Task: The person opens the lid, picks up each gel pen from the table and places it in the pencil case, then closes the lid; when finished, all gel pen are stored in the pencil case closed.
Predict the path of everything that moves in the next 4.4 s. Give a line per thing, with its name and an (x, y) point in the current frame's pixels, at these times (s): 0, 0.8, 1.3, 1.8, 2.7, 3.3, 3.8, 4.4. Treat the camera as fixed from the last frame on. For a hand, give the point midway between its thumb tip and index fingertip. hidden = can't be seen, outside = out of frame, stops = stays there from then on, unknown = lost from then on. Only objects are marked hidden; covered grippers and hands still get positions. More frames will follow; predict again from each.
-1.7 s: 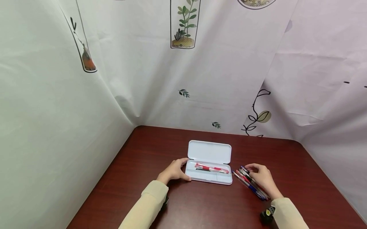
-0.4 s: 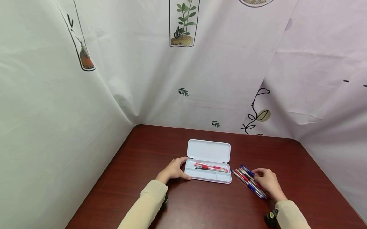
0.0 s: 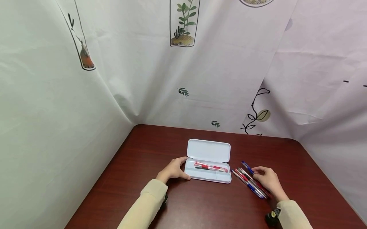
blue gel pen: (254, 174) (245, 171) (239, 169) (231, 169) (219, 169) (212, 168) stops
right hand: (253, 176) (243, 173) (237, 171) (229, 171) (218, 172) (210, 170) (211, 167) (216, 167)

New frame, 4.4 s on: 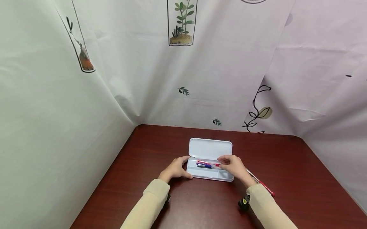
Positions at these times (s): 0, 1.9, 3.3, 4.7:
red gel pen: (260, 183) (260, 183) (260, 183) (250, 170)
right hand: (217, 165) (237, 169) (255, 177) (246, 171)

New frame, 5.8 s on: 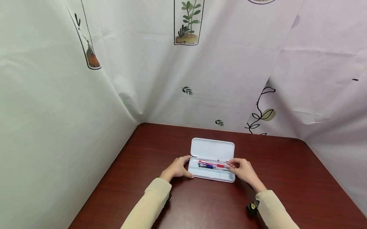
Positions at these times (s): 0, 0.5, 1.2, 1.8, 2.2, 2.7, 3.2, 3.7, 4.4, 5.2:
red gel pen: (231, 167) (222, 167) (215, 165) stops
right hand: (228, 169) (221, 170) (213, 170) (213, 166) (220, 163) (225, 163) (228, 165) (235, 168) (247, 172) (252, 179)

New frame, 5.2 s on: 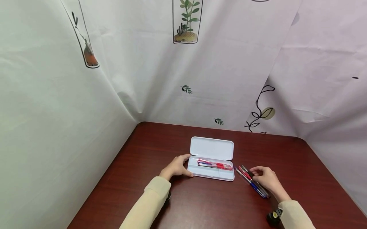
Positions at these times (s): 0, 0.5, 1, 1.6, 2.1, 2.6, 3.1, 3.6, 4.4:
black gel pen: (255, 179) (254, 179) (254, 175) (246, 166) (237, 164) (231, 163) (225, 162) (219, 162) (214, 161)
right hand: (251, 178) (252, 180) (252, 178) (244, 169) (234, 166) (227, 165) (222, 164) (216, 164) (212, 162)

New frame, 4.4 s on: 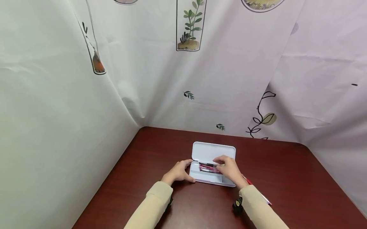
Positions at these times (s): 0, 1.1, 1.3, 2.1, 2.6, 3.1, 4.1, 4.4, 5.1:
red gel pen: (257, 190) (257, 190) (257, 190) (257, 190) (257, 190) (253, 185) (252, 181) (249, 179) (241, 174)
right hand: (214, 166) (227, 166) (230, 167) (240, 175) (247, 181) (250, 186) (249, 184) (246, 180) (237, 176)

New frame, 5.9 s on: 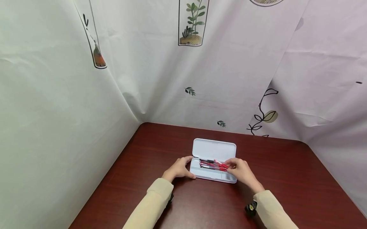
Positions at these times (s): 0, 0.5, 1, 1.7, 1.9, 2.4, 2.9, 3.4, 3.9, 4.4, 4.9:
red gel pen: (229, 167) (222, 166) (217, 166) stops
right hand: (225, 169) (219, 168) (214, 168) (216, 165) (217, 165) (221, 166) (225, 167) (232, 170) (240, 175) (245, 181) (249, 186)

